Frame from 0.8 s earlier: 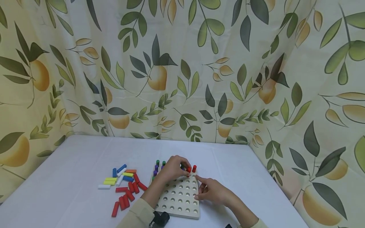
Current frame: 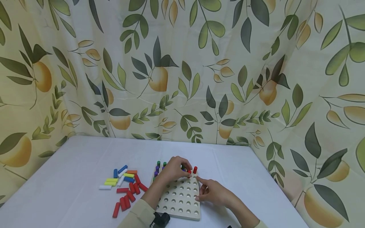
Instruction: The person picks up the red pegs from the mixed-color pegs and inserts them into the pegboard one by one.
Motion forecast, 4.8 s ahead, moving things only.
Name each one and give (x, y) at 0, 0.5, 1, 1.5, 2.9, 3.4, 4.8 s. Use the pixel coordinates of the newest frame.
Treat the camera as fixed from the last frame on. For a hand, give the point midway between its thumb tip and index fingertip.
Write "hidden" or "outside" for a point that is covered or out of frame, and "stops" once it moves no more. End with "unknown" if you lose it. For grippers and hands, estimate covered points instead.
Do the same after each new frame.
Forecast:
red peg: (116, 210) (116, 210) (116, 210) (116, 210) (116, 210) (116, 210) (99, 191)
left hand: (198, 172) (198, 169) (192, 168) (175, 166) (129, 184) (109, 194) (109, 189)

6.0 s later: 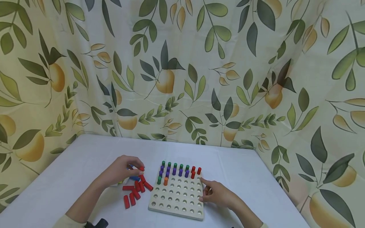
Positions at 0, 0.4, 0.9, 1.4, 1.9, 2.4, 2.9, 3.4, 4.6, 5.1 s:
red peg: (141, 169) (154, 166) (168, 166) (183, 167) (193, 167) (198, 167) (199, 172) stops
left hand: (151, 170) (163, 167) (176, 166) (192, 167) (201, 168) (206, 167) (207, 171) (208, 173) stops

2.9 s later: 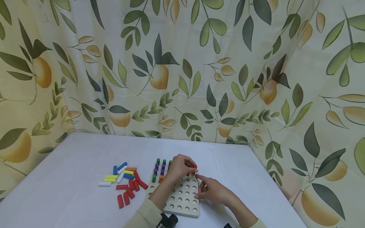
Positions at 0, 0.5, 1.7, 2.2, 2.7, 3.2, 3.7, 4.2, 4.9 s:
left hand: (203, 168) (203, 171) (202, 172) (202, 172) (201, 170) (197, 164) (180, 161) (157, 163) (139, 171)

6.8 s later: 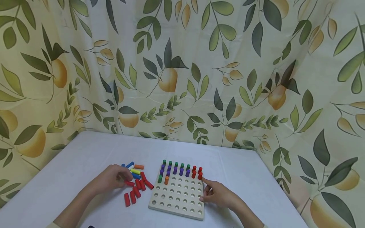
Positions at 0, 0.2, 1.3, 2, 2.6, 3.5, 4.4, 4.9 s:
red peg: (129, 184) (129, 183) (129, 181) (142, 173) (158, 167) (175, 167) (176, 171) (175, 172)
left hand: (138, 183) (139, 182) (138, 184) (152, 176) (168, 170) (183, 169) (184, 173) (183, 174)

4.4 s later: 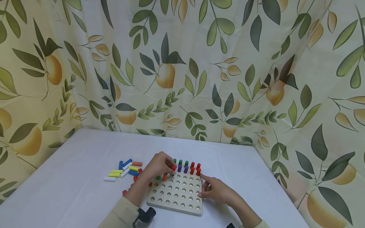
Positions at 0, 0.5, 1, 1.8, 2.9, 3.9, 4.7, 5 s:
left hand: (182, 170) (182, 171) (181, 172) (180, 170) (170, 164) (147, 169) (144, 173) (145, 174)

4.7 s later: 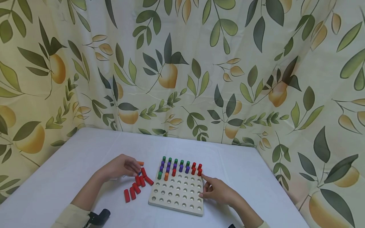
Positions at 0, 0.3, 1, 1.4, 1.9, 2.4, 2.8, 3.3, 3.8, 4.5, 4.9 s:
red peg: (137, 181) (137, 181) (139, 181) (138, 180) (136, 177) (139, 174) (139, 171) (142, 170) (151, 167) (169, 165) (179, 166)
left hand: (145, 172) (147, 174) (145, 176) (145, 176) (147, 172) (149, 173) (150, 168) (152, 167) (160, 166) (178, 164) (187, 165)

